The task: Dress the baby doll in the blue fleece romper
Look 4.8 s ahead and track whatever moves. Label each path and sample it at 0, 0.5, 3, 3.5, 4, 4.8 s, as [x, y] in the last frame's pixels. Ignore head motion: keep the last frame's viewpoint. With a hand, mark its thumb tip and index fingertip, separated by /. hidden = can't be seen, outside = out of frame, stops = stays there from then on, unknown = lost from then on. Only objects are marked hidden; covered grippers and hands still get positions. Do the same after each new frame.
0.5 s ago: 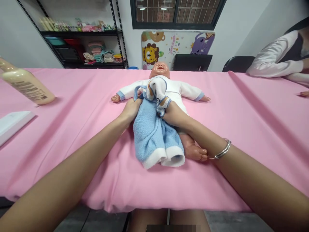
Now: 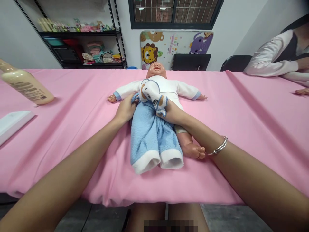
blue fleece romper: [154, 126] [158, 124] [169, 128] [165, 127] [160, 94] [163, 109]
left hand: [138, 101]/[142, 98] [150, 124]/[147, 120] [171, 118]/[183, 96] [167, 114]/[171, 100] [167, 135]/[174, 134] [135, 151]/[157, 156]
right hand: [155, 113]/[149, 102] [157, 105]/[154, 98] unknown

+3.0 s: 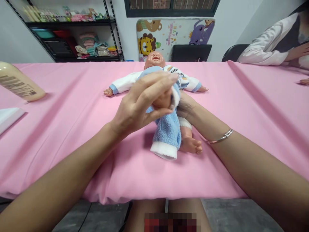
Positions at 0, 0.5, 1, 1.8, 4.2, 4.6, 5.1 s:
blue fleece romper: [165, 122] [162, 122] [156, 86] [160, 103] [170, 119] [163, 117] [163, 115]
baby doll: [162, 97] [162, 96] [161, 93] [155, 93] [154, 94] [156, 96] [156, 96]
left hand: [167, 111]/[180, 85] [164, 107]/[167, 91] [163, 130]/[170, 129] [130, 148]/[154, 152] [174, 94]/[182, 92] [166, 93]/[165, 92] [167, 96]/[170, 92]

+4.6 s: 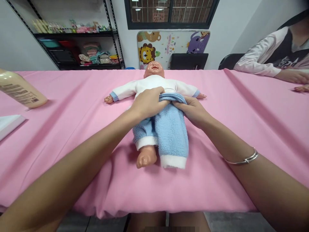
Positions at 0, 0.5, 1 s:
blue fleece romper: [164, 124] [164, 122] [160, 116]
left hand: [167, 100]/[165, 99] [167, 103]/[171, 100] [150, 101]/[144, 95]
right hand: [170, 101]/[169, 102] [176, 96]/[175, 100] [176, 103]/[173, 98]

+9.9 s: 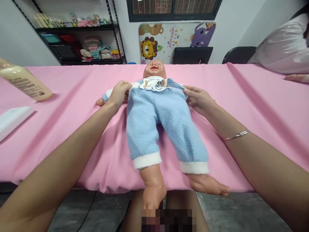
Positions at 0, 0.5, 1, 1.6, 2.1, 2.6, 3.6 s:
blue fleece romper: [159, 111] [157, 112] [159, 109] [160, 109] [159, 111] [163, 115] [164, 118]
left hand: [131, 92]/[129, 87] [144, 84]/[140, 83] [134, 102]/[134, 99] [124, 90]/[123, 86] [136, 87]/[142, 85] [169, 83]/[176, 80] [179, 79]/[185, 69]
right hand: [181, 92]/[183, 90] [169, 93]/[176, 101] unknown

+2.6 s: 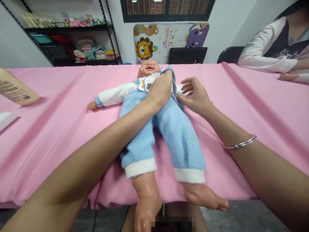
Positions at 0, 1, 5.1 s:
blue fleece romper: [160, 117] [162, 121] [155, 112]
left hand: [165, 84]/[173, 80] [176, 79]/[182, 69] [132, 88]/[127, 89]
right hand: [176, 98]/[180, 86] [185, 81]/[188, 59] [175, 86]/[179, 96]

